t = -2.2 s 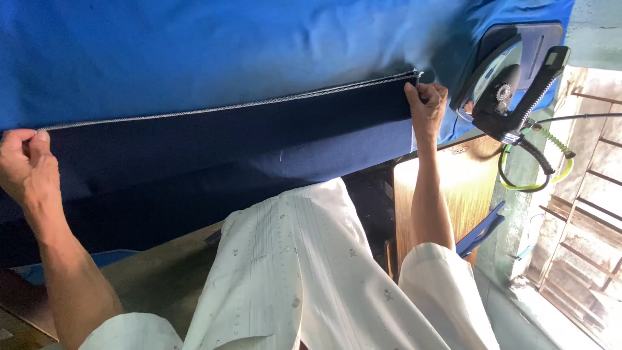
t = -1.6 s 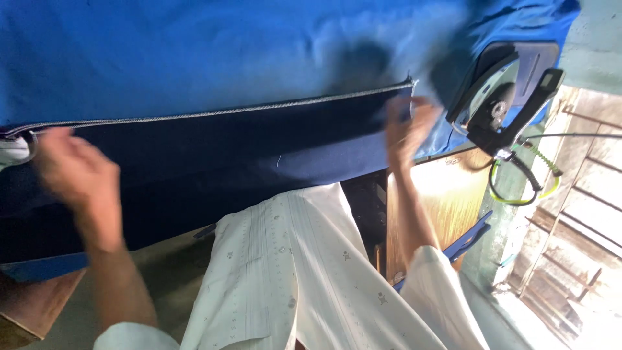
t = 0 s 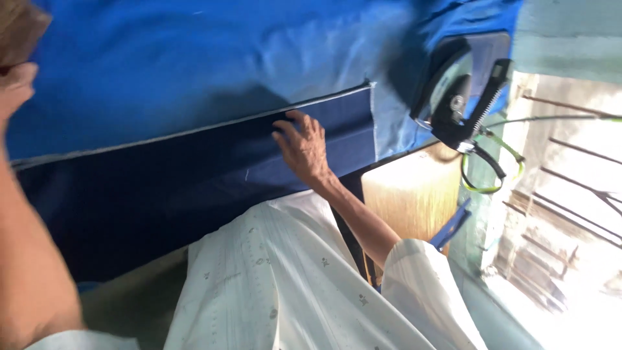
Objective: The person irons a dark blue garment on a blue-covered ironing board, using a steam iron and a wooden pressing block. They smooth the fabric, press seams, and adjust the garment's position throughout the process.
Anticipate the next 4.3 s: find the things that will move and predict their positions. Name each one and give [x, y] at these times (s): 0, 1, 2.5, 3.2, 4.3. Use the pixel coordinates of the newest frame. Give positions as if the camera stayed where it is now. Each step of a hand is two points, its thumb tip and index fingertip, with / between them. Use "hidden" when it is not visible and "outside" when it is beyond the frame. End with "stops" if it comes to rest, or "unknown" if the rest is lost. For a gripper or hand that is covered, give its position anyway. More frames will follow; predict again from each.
dark blue trousers: [146, 199] [146, 199] [146, 199] [105, 202] [47, 214]
steam iron: [462, 99] [462, 99] [152, 195] [192, 201] [192, 201]
wooden pressing block: [19, 31] [206, 104] stops
left hand: [39, 68]/[16, 32] [148, 198]/[143, 196] [72, 212]/[33, 206] outside [30, 208]/[22, 203]
right hand: [274, 134]/[276, 124] [480, 49]/[529, 53] [141, 210]/[173, 195] [79, 210]/[75, 209] [16, 178]/outside

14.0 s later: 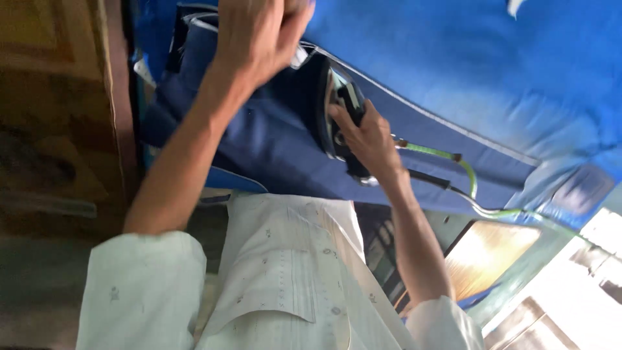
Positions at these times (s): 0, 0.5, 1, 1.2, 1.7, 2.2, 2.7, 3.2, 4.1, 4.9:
dark blue trousers: [296, 136] [296, 136] [296, 136] [296, 136] [296, 136] [299, 150] [289, 126] [277, 126] stops
steam iron: [348, 122] [353, 133] [342, 131] [344, 136] [338, 153] [362, 175] [356, 157] [329, 144] [330, 144] [344, 157]
wooden pressing block: [292, 8] [242, 183] [242, 157] [260, 158] [283, 165] [279, 173] [279, 173] [279, 173] [282, 168] [310, 175]
left hand: outside/[277, 23] [258, 192]/[222, 180] [260, 168]/[222, 152] [274, 168]/[244, 149] [267, 158]/[256, 145] [264, 118]/[267, 122] [250, 101]/[252, 116] [249, 107]/[252, 116] [305, 167]/[271, 151] [331, 179]/[303, 167]
right hand: [332, 119]/[355, 123] [331, 165]/[355, 142] [318, 163]/[340, 142] [320, 168]/[341, 146] [313, 172]/[337, 150] [338, 174]/[360, 162] [335, 168]/[354, 154] [309, 162]/[336, 151] [312, 165]/[332, 147] [326, 173]/[339, 152]

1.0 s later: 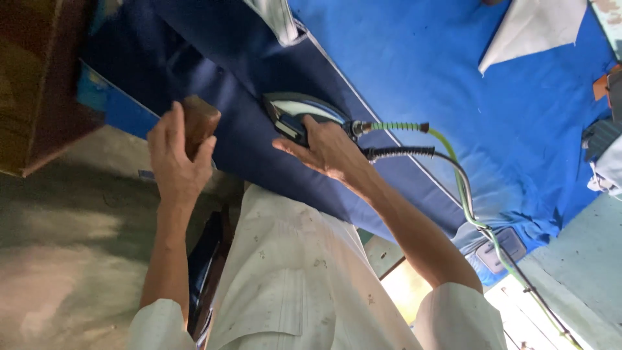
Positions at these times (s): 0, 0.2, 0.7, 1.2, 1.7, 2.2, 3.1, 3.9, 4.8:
dark blue trousers: [258, 97] [258, 97] [258, 97] [261, 126] [257, 105] [245, 100] [250, 103] [250, 103] [271, 126]
steam iron: [309, 122] [310, 128] [299, 138] [317, 167] [316, 150] [293, 129] [294, 131] [305, 148] [317, 185]
wooden pressing block: [197, 123] [217, 132] [239, 146] [233, 153] [233, 153] [233, 153] [237, 148] [265, 165] [267, 176]
left hand: [214, 136]/[176, 103] [229, 143]/[202, 111] [224, 126]/[216, 110] [234, 83]/[236, 90] [224, 65]/[222, 82] [221, 69]/[222, 81] [262, 150]/[231, 122] [285, 174]/[260, 151] [230, 108]/[223, 94]
right hand: [277, 149]/[304, 136] [277, 155]/[304, 142] [269, 153]/[299, 142] [293, 162]/[318, 161] [292, 156]/[315, 152] [267, 144]/[298, 144] [270, 150]/[295, 139] [282, 162]/[300, 147] [203, 64]/[223, 67]

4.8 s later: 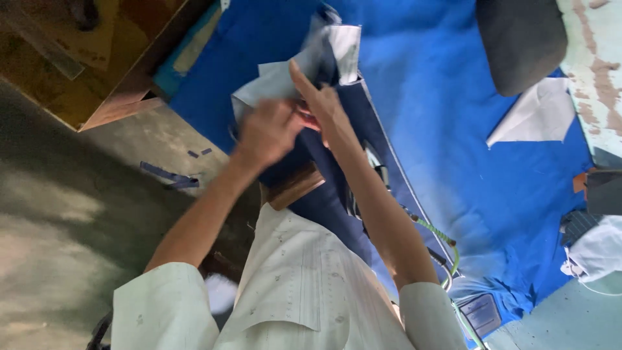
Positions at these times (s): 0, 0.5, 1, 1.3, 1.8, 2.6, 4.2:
dark blue trousers: [316, 141] [322, 147] [307, 137] [323, 138] [321, 127] [305, 124] [316, 125]
steam iron: [367, 190] [367, 190] [367, 190] [367, 190] [373, 195] [355, 153] [370, 163]
wooden pressing block: [294, 186] [294, 186] [294, 186] [294, 186] [294, 186] [294, 186] [260, 154]
left hand: [295, 115]/[293, 102] [271, 79]/[251, 69] unknown
right hand: [297, 73]/[297, 82] [325, 86]/[324, 92] [298, 43]/[285, 80] [295, 50]/[289, 80] [371, 196]/[389, 187] [333, 168]/[346, 161] [342, 165]/[361, 156]

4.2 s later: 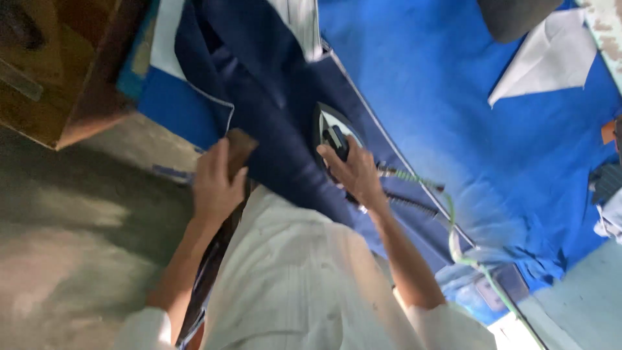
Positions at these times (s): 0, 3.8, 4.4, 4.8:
steam iron: [342, 151] [331, 130] [318, 139] [335, 150]
wooden pressing block: [235, 153] outside [190, 136] [299, 105]
left hand: [244, 169]/[229, 141] outside [206, 150]/[169, 118] [305, 121]/[314, 85]
right hand: [313, 156]/[339, 142] [325, 115]/[337, 138] [277, 160]/[306, 149] [297, 167]/[320, 162]

